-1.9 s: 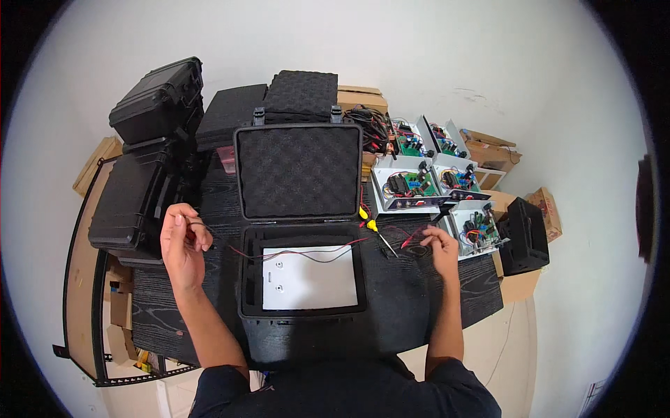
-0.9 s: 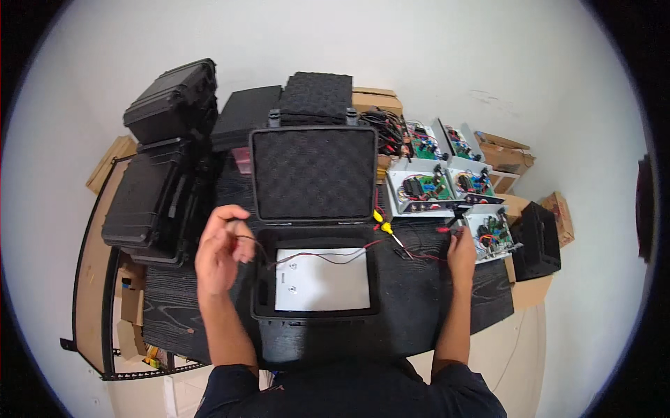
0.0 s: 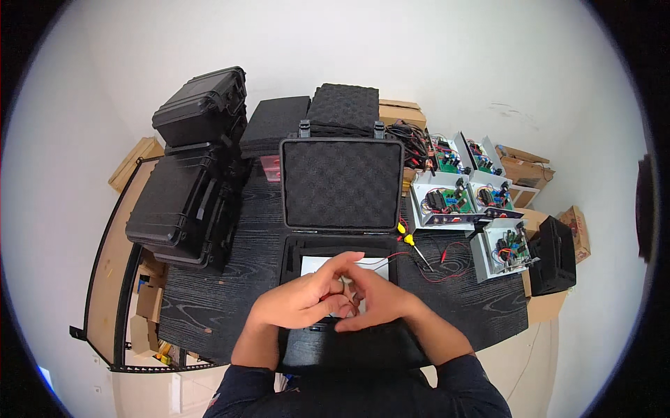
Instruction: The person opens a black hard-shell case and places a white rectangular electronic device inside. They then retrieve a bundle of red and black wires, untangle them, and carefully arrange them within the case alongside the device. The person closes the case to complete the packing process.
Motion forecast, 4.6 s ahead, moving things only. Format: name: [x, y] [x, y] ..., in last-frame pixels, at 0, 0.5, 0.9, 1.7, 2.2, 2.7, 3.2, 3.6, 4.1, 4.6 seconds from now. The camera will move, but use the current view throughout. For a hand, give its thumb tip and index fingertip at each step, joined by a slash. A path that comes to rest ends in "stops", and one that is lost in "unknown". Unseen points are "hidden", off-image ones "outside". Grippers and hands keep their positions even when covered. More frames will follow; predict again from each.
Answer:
red and black test lead wires: [382, 262] [382, 249] [366, 255] [365, 252] [359, 277] [352, 253] [329, 262] [331, 262] [371, 273] [370, 279]
left hand: [339, 300]/[358, 252] [318, 260]/[327, 223] [347, 272]/[363, 236] [352, 252]/[369, 266] [347, 246]/[361, 263] [336, 253]/[355, 266] [311, 246]/[335, 222] [293, 224]/[300, 200] [369, 268]/[383, 275] [365, 286]/[377, 299]
right hand: [338, 324]/[325, 276] [429, 244]/[436, 244] [427, 248]/[432, 227] [379, 246]/[377, 241] [363, 255]/[360, 249] [365, 239]/[360, 232] [346, 264]/[334, 257] [349, 300]/[348, 306] [375, 295]/[374, 293] [386, 265]/[385, 259]

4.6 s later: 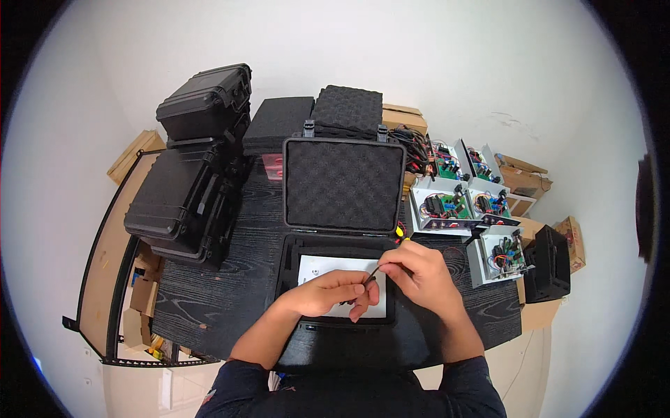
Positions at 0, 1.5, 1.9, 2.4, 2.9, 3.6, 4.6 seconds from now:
red and black test lead wires: [368, 279] [362, 275] [356, 252] [324, 233] [353, 250] [361, 274] [372, 278]
left hand: [364, 285]/[375, 300] [363, 266]/[378, 279] [343, 252]/[357, 271] [293, 233]/[308, 243] [356, 256]/[365, 255] [352, 279]/[362, 289] [368, 285]/[368, 295]
right hand: [385, 266]/[384, 260] [381, 267]/[378, 259] [375, 257]/[370, 258] [372, 269]/[368, 259] [364, 281]/[357, 300] [380, 268]/[380, 266] [380, 273]/[380, 270]

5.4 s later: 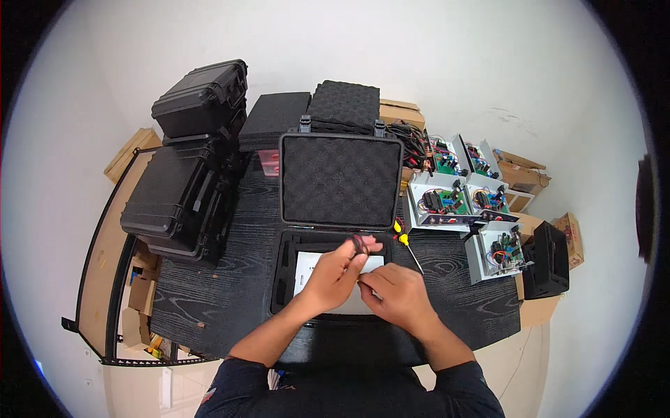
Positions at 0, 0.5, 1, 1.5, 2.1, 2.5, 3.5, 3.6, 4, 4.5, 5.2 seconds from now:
red and black test lead wires: [359, 248] [369, 287] [350, 257] [280, 267] [284, 282] [284, 287] [281, 284] [280, 283] [286, 276] [285, 280] [283, 285]
left hand: [363, 254]/[371, 241] [361, 276]/[368, 295] [347, 259]/[349, 249] [281, 286]/[272, 264] [287, 297]/[278, 283] [287, 300]/[277, 286] [283, 291]/[278, 287] [281, 291]/[275, 288] [284, 285]/[279, 286] [282, 289]/[280, 284] [284, 289]/[274, 285]
right hand: [364, 287]/[366, 281] [366, 290]/[364, 275] [361, 263]/[357, 248] [287, 266]/[277, 241] [295, 280]/[277, 271] [294, 286]/[274, 279] [284, 284]/[276, 279] [284, 282]/[276, 276] [296, 273]/[291, 264] [344, 296]/[340, 288] [344, 301]/[339, 293]

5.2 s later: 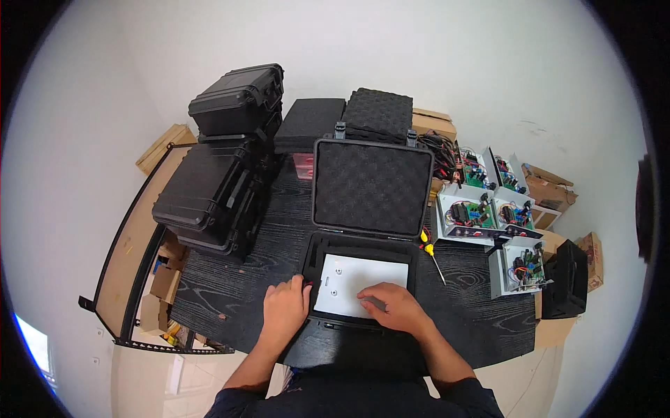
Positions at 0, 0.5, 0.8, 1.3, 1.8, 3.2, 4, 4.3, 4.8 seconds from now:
thick black cable with connector: hidden hidden hidden [438, 147] [435, 143] [368, 269] [377, 303] [343, 283] [359, 287]
left hand: [309, 289]/[300, 284] [310, 288]/[305, 283] [313, 288]/[305, 279] [313, 286]/[313, 263] [317, 282]/[317, 262] [343, 255]/[343, 203] [349, 287]/[382, 258] [326, 325]/[341, 337] [370, 253]/[374, 278]
right hand: [366, 305]/[362, 297] [364, 306]/[360, 297] [377, 286]/[376, 279] [439, 154]/[443, 145] [440, 138]/[442, 137] [390, 307]/[377, 297] [433, 295]/[424, 290] [389, 258]/[387, 251] [381, 302]/[384, 293]

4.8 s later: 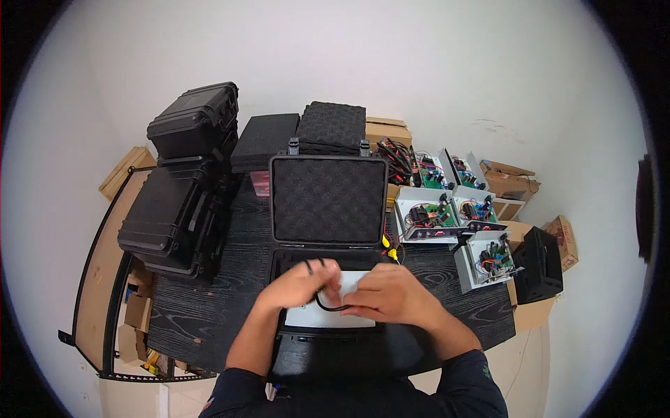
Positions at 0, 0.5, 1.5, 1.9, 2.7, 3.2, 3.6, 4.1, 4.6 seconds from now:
thick black cable with connector: [325, 298] [320, 267] [326, 293] [303, 265] [316, 287] [339, 304] [316, 275] [268, 266] [275, 260]
left hand: [331, 264]/[339, 287] [330, 277]/[337, 311] [336, 318]/[348, 329] [309, 254]/[331, 242] [307, 278]/[346, 264] [349, 284]/[355, 299] [327, 281]/[327, 289] [274, 269]/[265, 246] [274, 263]/[271, 250]
right hand: [349, 310]/[350, 302] [421, 207]/[420, 200] [341, 287]/[327, 270] [331, 285]/[322, 276] [358, 287]/[349, 281] [352, 310]/[351, 303] [328, 281]/[321, 269] [279, 255]/[274, 248] [284, 260]/[282, 253]

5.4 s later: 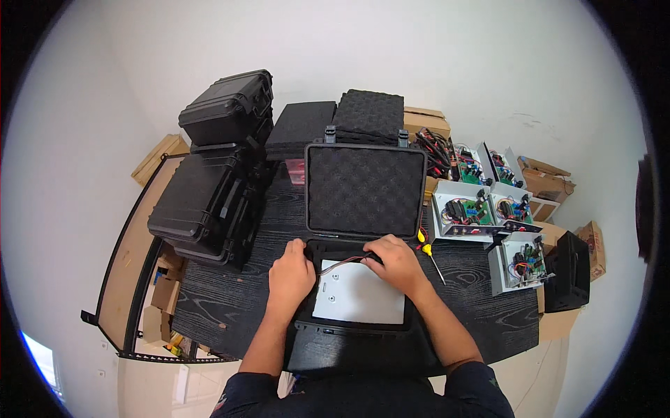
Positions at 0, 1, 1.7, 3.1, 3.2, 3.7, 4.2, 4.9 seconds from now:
thick black cable with connector: [319, 263] [322, 262] [315, 259] [305, 261] [304, 261] [311, 261] [303, 261] [318, 249]
left hand: [305, 259]/[304, 248] [323, 268]/[317, 246] [317, 265]/[309, 240] [294, 272]/[298, 250] [294, 277]/[298, 252] [300, 278]/[299, 264] [303, 276]/[299, 257] [316, 258]/[314, 251]
right hand: [365, 263]/[369, 251] [368, 262]/[369, 250] [362, 255]/[362, 246] [309, 276]/[303, 246] [309, 275]/[305, 247] [322, 264]/[323, 248] [311, 262]/[306, 245] [328, 248]/[325, 237]

